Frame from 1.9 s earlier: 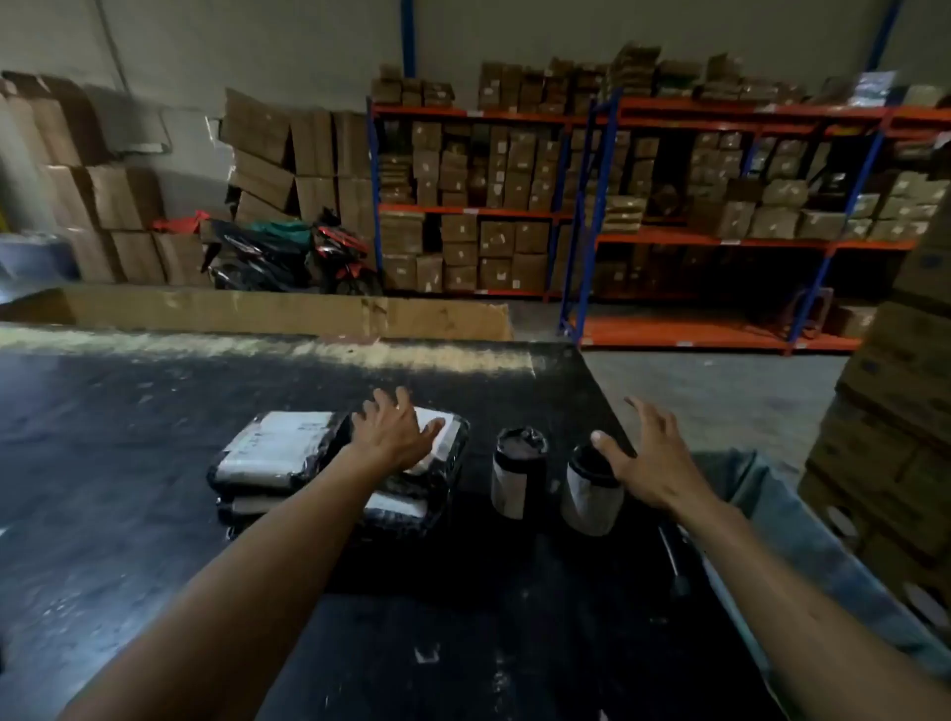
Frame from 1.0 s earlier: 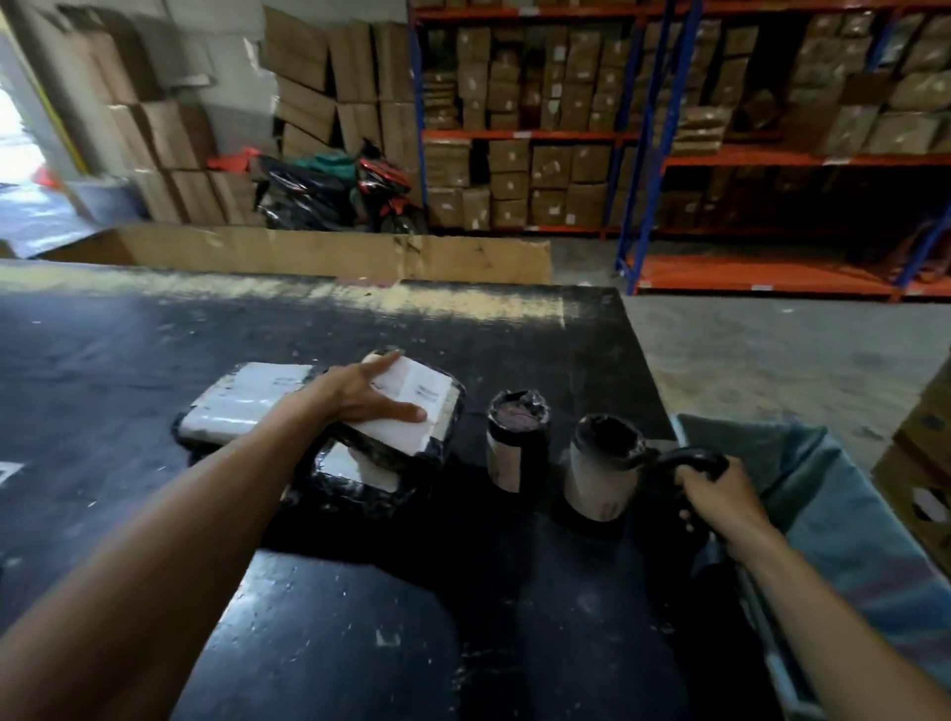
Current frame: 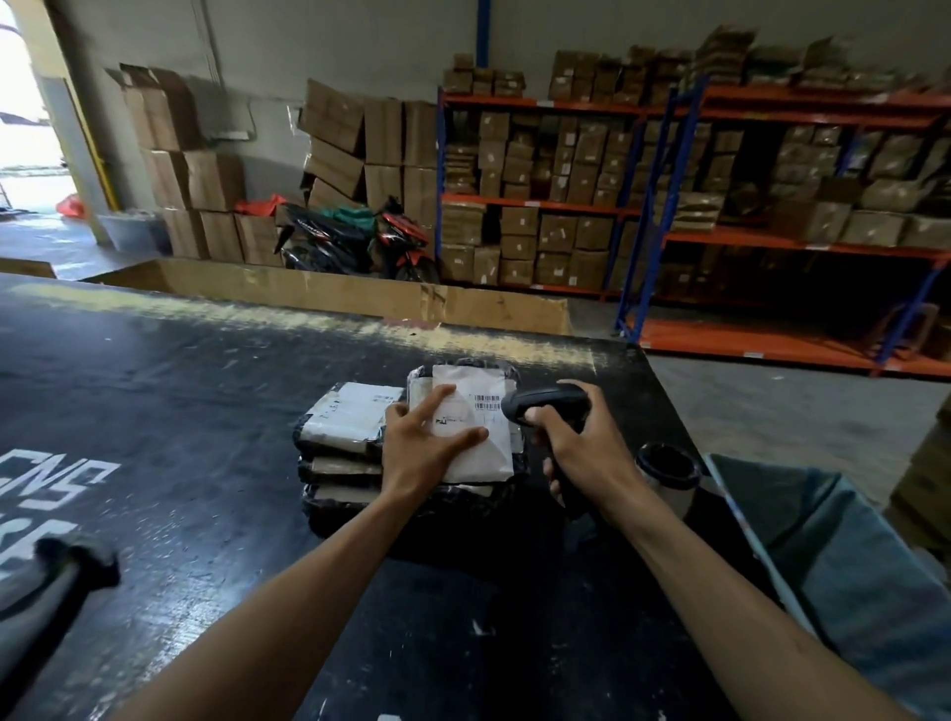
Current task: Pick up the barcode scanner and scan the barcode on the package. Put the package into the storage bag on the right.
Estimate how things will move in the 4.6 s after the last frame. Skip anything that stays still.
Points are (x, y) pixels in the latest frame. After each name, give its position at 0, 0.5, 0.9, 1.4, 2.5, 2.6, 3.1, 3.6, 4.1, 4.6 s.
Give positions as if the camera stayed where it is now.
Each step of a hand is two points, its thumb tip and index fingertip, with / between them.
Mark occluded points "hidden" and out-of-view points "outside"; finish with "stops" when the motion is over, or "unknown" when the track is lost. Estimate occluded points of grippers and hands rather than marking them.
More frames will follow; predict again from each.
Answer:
black handheld barcode scanner: (562, 431) (564, 428) (568, 432) (558, 582) hidden hidden (526, 610) stops
black-wrapped package with white label: (464, 424) (470, 415) (470, 419) (456, 424) (709, 435) (748, 444) (819, 546) (737, 595) (696, 596) (710, 594)
left hand: (485, 432)/(453, 386) (499, 426)/(465, 373) (495, 429)/(462, 380) (474, 428)/(427, 367) (700, 406)/(668, 377) (735, 407)/(708, 387) (768, 518)/(732, 485) (752, 520)/(728, 495) stops
right hand: (528, 407)/(556, 377) (532, 384)/(560, 367) (540, 384)/(568, 369) (519, 533)/(550, 523) (708, 446)/(734, 400) (747, 453)/(772, 411) (820, 549)/(837, 517) (740, 591)/(751, 568) (709, 600)/(718, 574) (726, 598)/(732, 574)

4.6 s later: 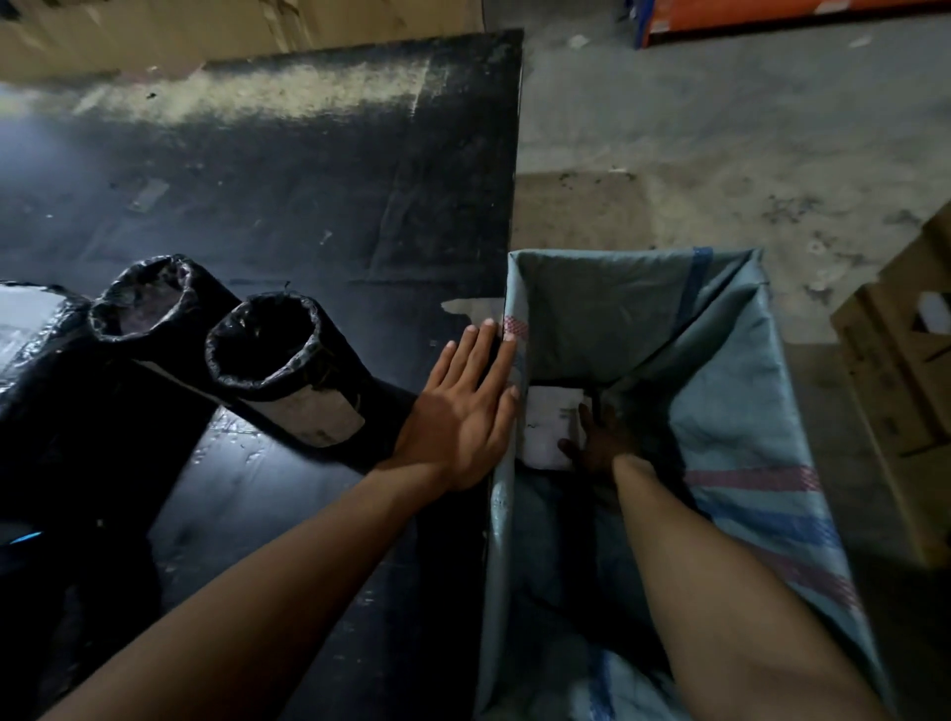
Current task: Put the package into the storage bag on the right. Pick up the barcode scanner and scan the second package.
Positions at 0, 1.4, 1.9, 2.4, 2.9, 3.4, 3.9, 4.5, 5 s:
black handheld barcode scanner: (30, 602) hidden (48, 626) outside outside outside outside (77, 593) (77, 593)
black-wrapped package with white label: (33, 334) (33, 334) (55, 366) outside outside outside outside outside (545, 363)
left hand: (511, 385)/(504, 332) outside outside outside outside outside outside outside (414, 286)/(467, 227)
right hand: (559, 437)/(587, 399) outside outside/(92, 512) outside outside outside outside/(54, 493) outside/(88, 360) (504, 344)/(609, 236)

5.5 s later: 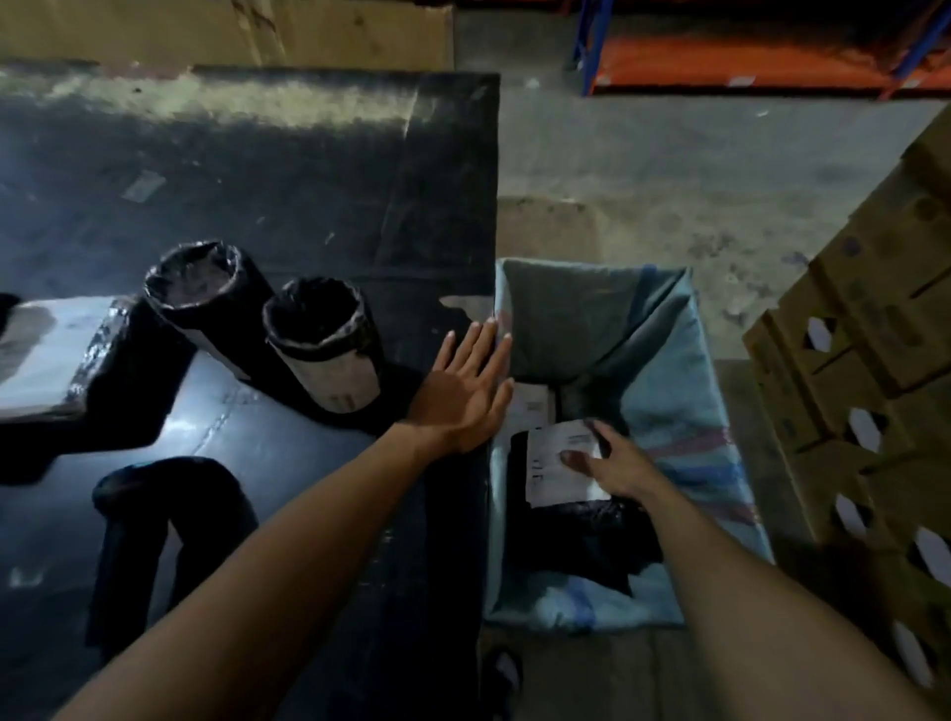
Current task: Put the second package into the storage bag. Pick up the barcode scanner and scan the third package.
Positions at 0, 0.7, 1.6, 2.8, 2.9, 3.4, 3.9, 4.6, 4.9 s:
black handheld barcode scanner: (131, 550) (131, 550) (131, 550) (123, 544) (76, 518) outside (9, 507) (120, 544) (120, 544)
black-wrapped package with white label: (565, 467) (517, 492) hidden hidden hidden hidden hidden hidden hidden
black-wrapped package with white label: (62, 357) (62, 357) (62, 357) (70, 392) (46, 393) outside outside outside (442, 321)
left hand: (509, 380)/(505, 333) (505, 376)/(502, 331) (470, 284)/(477, 260) (51, 399)/(27, 327) (35, 396)/(15, 320) outside outside outside (388, 221)/(438, 220)
right hand: (559, 454)/(581, 423) (519, 489)/(543, 452) (531, 299)/(585, 272) (71, 474)/(137, 454) (40, 433)/(99, 420) outside outside/(54, 396) (94, 339)/(166, 239) (463, 295)/(538, 210)

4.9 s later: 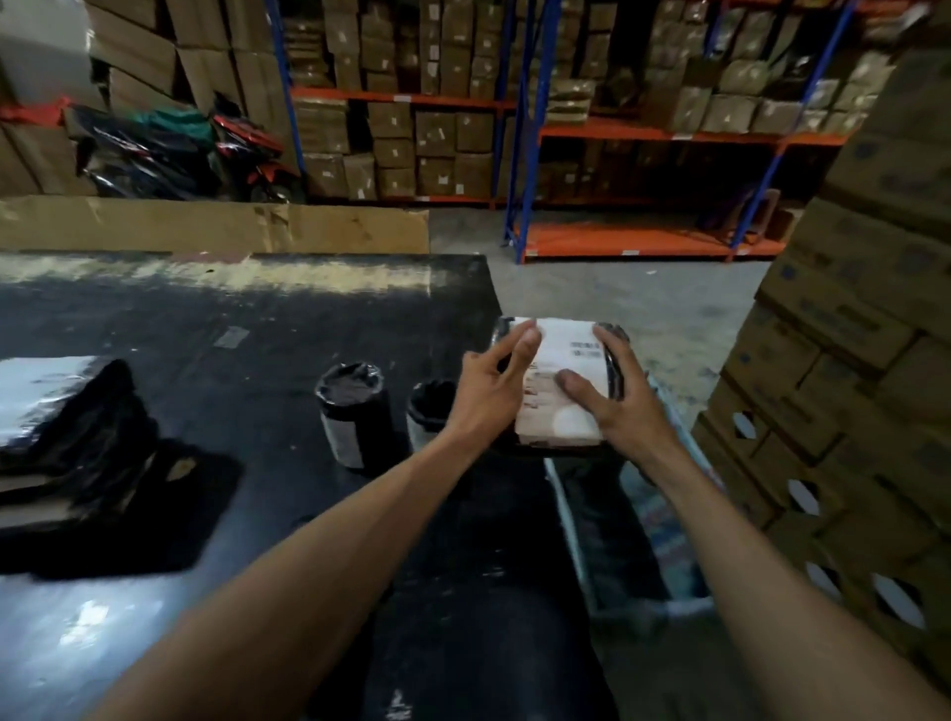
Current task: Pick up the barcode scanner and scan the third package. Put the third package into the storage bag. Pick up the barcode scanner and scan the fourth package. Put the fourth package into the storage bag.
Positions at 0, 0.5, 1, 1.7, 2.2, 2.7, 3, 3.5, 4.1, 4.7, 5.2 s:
black handheld barcode scanner: (301, 594) (301, 594) (301, 594) (301, 594) (301, 594) (301, 594) (306, 585) (179, 453) (128, 419) (280, 578) (286, 581)
black-wrapped package with white label: (563, 382) (603, 474) (548, 486) (567, 481) stops
black-wrapped package with white label: (52, 404) (52, 404) (52, 404) (52, 404) (52, 404) (37, 406) (42, 394) (72, 385) (125, 395) (147, 396) (337, 332)
left hand: (534, 333)/(539, 335) (549, 450)/(537, 417) (546, 447)/(535, 414) (555, 442)/(534, 413) (345, 285)/(356, 271) (15, 390)/outside (28, 379)/outside (40, 385)/(7, 315) (109, 397)/(53, 324) (125, 390)/(69, 334) (322, 327)/(272, 260)
right hand: (562, 372)/(590, 328) (596, 468)/(608, 445) (547, 495)/(558, 463) (563, 452)/(581, 424) (417, 318)/(448, 294) (234, 498)/(314, 448) (268, 546)/(334, 507) (162, 381)/(212, 379) (98, 339)/(188, 321) (255, 534)/(310, 513) (395, 336)/(443, 293)

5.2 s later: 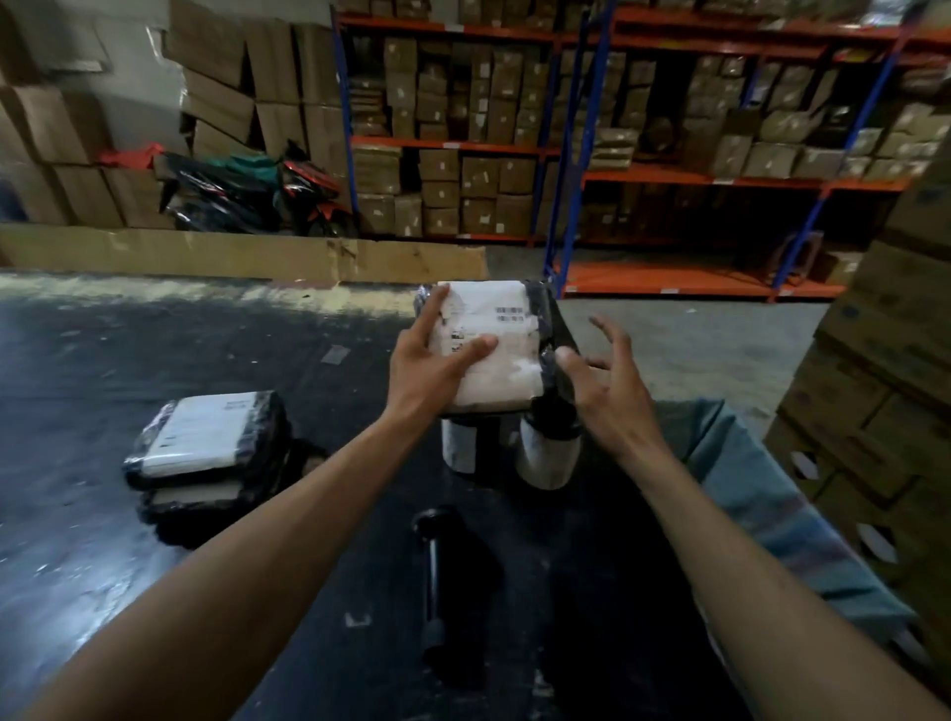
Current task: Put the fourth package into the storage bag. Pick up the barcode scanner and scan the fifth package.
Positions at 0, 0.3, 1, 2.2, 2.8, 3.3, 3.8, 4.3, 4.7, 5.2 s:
black handheld barcode scanner: (434, 580) (434, 580) (434, 580) (434, 580) (434, 580) (432, 572) (403, 502) (349, 430) (381, 444) (447, 559)
black-wrapped package with white label: (486, 346) (678, 388) (665, 569) hidden hidden hidden hidden hidden hidden hidden
black-wrapped package with white label: (205, 436) (205, 436) (205, 436) (205, 436) (205, 436) (218, 437) (240, 439) (286, 428) (309, 424) (344, 414)
left hand: (495, 339)/(449, 285) (660, 356)/(630, 328) (645, 487)/(632, 456) (658, 435)/(647, 432) (270, 364)/(257, 367) (231, 426)/(175, 403) (243, 434)/(216, 390) (293, 434)/(263, 381) (319, 429)/(289, 376) (358, 417)/(325, 370)
right hand: (562, 347)/(589, 315) (680, 381)/(710, 340) (658, 564)/(660, 539) (671, 426)/(684, 421) (406, 411)/(428, 395) (406, 547)/(448, 526) (393, 470)/(383, 479) (324, 362)/(358, 366) (351, 381)/(387, 377) (418, 513)/(453, 506)

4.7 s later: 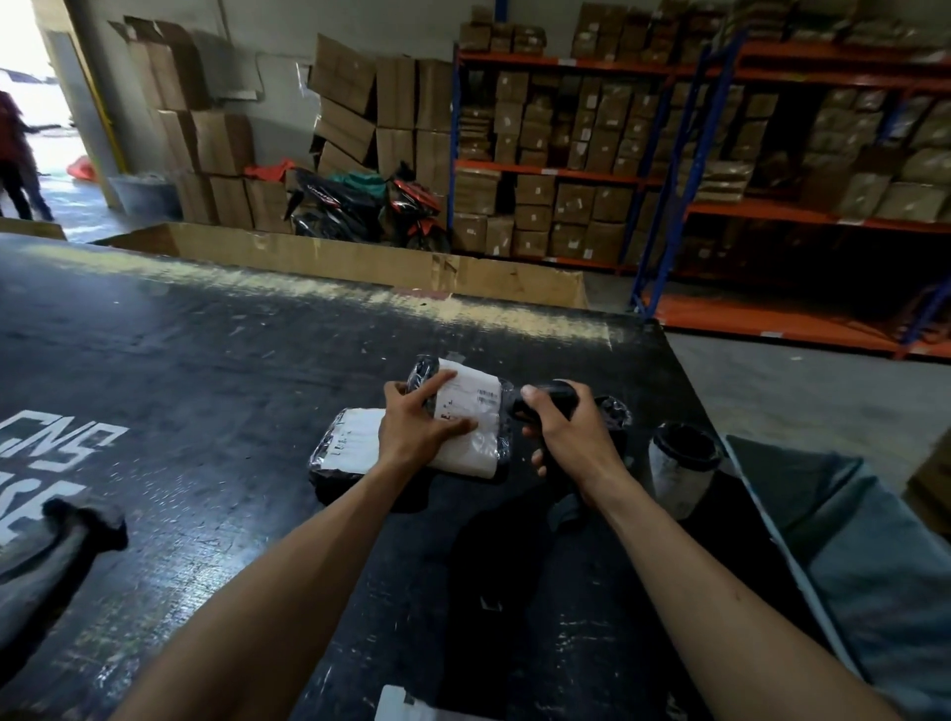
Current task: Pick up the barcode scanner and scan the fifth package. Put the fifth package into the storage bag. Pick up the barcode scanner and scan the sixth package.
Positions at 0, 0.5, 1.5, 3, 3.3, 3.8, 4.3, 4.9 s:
black handheld barcode scanner: (554, 443) (585, 564) (581, 577) (581, 577) (581, 577) (581, 577) (580, 576) (500, 436)
black-wrapped package with white label: (462, 418) (494, 413) (857, 503) (799, 542) hidden hidden hidden hidden
black-wrapped package with white label: (352, 446) (352, 446) (352, 446) (352, 446) (352, 446) (352, 446) (381, 447) (406, 434)
left hand: (475, 423)/(451, 374) (512, 417)/(484, 371) (828, 453)/(781, 431) (789, 516)/(761, 484) (766, 393)/(763, 375) (402, 409)/(372, 385) (392, 451)/(373, 409) (421, 439)/(406, 402)
right hand: (525, 384)/(546, 384) (556, 515)/(584, 515) (865, 489)/(889, 461) (786, 487)/(801, 470) (783, 376)/(798, 363) (540, 458)/(554, 448) (561, 550)/(584, 522) (470, 381)/(492, 379)

